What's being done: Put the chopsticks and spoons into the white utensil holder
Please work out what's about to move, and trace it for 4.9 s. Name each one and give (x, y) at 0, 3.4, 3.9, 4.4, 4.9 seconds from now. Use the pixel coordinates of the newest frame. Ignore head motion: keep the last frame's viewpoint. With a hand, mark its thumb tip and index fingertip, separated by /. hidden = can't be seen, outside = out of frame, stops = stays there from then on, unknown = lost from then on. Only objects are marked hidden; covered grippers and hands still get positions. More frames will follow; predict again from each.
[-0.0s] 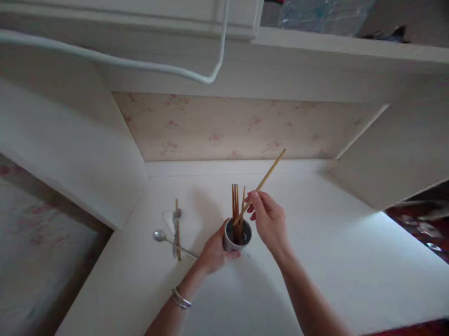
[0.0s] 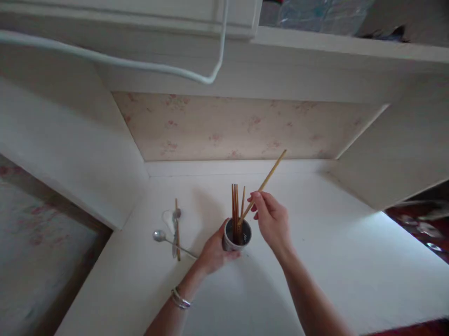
light wooden chopstick: (263, 185) (247, 206) stops
light wooden chopstick: (177, 230) (218, 195) (230, 204) (228, 211) (228, 211)
left hand: (243, 256)/(237, 222) (226, 203)/(225, 205) (236, 220)/(232, 212) (246, 251)/(233, 220) (240, 252)/(227, 228)

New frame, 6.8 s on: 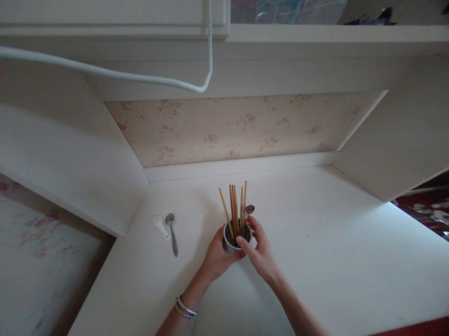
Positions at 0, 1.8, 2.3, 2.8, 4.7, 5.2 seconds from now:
short metal spoon: (173, 233) (182, 218) (214, 209) (228, 221) stops
white ceramic spoon: (161, 226) (161, 226) (161, 226) (161, 226) (161, 231) (220, 219)
right hand: (239, 237)/(246, 218) (231, 247)/(241, 222) (230, 247)/(239, 222) (230, 245)/(237, 222) (175, 242)/(167, 231) (225, 232)/(219, 237)

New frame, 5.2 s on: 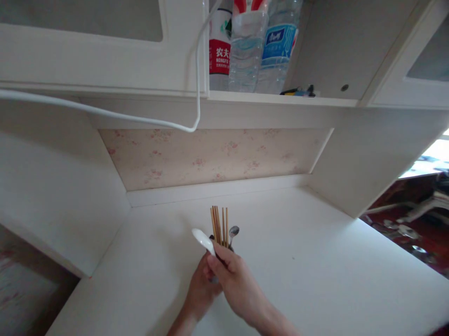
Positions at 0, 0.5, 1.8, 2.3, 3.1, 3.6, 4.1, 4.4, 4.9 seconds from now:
white perforated utensil holder: hidden (220, 264) (250, 241) (266, 232) (288, 219) stops
long-handled metal spoon: (232, 236) (232, 236) (259, 221) (276, 215) (304, 206) stops
short metal spoon: (212, 239) (212, 239) (243, 225) (260, 217) (287, 204) stops
white ceramic spoon: (204, 241) (231, 243) (247, 239) (264, 228) (288, 214) stops
bunch of wooden chopsticks: (217, 225) (217, 225) (251, 210) (270, 205) (297, 197) stops
right hand: (209, 255)/(203, 261) (229, 245)/(224, 243) (245, 250)/(254, 231) unknown

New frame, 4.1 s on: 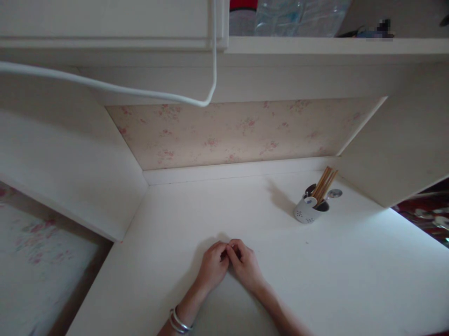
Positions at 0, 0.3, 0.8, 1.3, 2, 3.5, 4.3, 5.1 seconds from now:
right hand: (229, 247)/(227, 250) (228, 247)/(227, 249) (229, 246)/(227, 249) (229, 247)/(227, 249) (228, 246)/(226, 249) (229, 247)/(227, 249) (229, 247)/(227, 249) (255, 236)/(255, 236)

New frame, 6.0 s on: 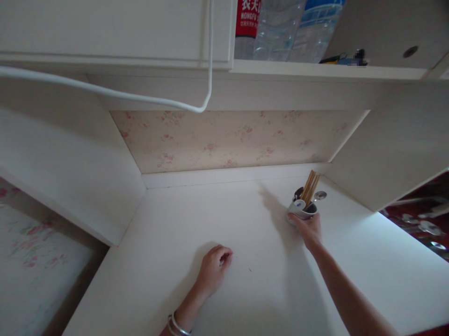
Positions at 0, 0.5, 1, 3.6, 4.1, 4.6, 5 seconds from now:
white perforated utensil holder: (302, 210) (226, 274) (213, 290) (216, 249) (192, 203) (189, 196) (189, 195)
long-handled metal spoon: (318, 197) (222, 230) hidden (171, 195) stops
short metal spoon: (298, 194) (251, 218) (186, 252) (161, 209) stops
white ceramic spoon: (299, 205) (231, 243) (199, 249) (164, 207) stops
bunch of wooden chopsticks: (309, 189) (212, 226) (185, 246) (167, 216) stops
left hand: (231, 256)/(234, 258) (205, 241)/(213, 227) (186, 234)/(198, 231) (171, 229)/(172, 228) (190, 252)/(192, 252) (196, 256)/(201, 255) (210, 246)/(214, 246)
right hand: (289, 213)/(304, 209) (231, 281)/(225, 258) (231, 267)/(200, 291) (220, 254)/(215, 241) (188, 215)/(196, 197) (192, 213)/(200, 194) (213, 253)/(211, 255)

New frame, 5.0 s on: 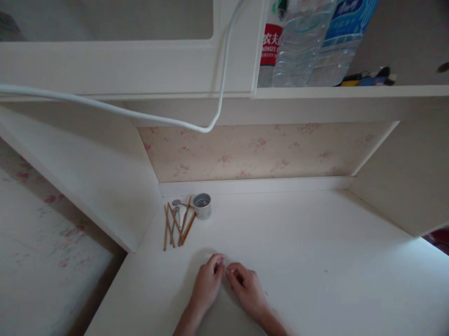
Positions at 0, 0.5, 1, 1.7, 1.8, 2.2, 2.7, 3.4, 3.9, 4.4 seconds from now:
left hand: (223, 262)/(227, 261) (230, 267)/(235, 266) stops
right hand: (227, 270)/(225, 271) (234, 280)/(230, 285) stops

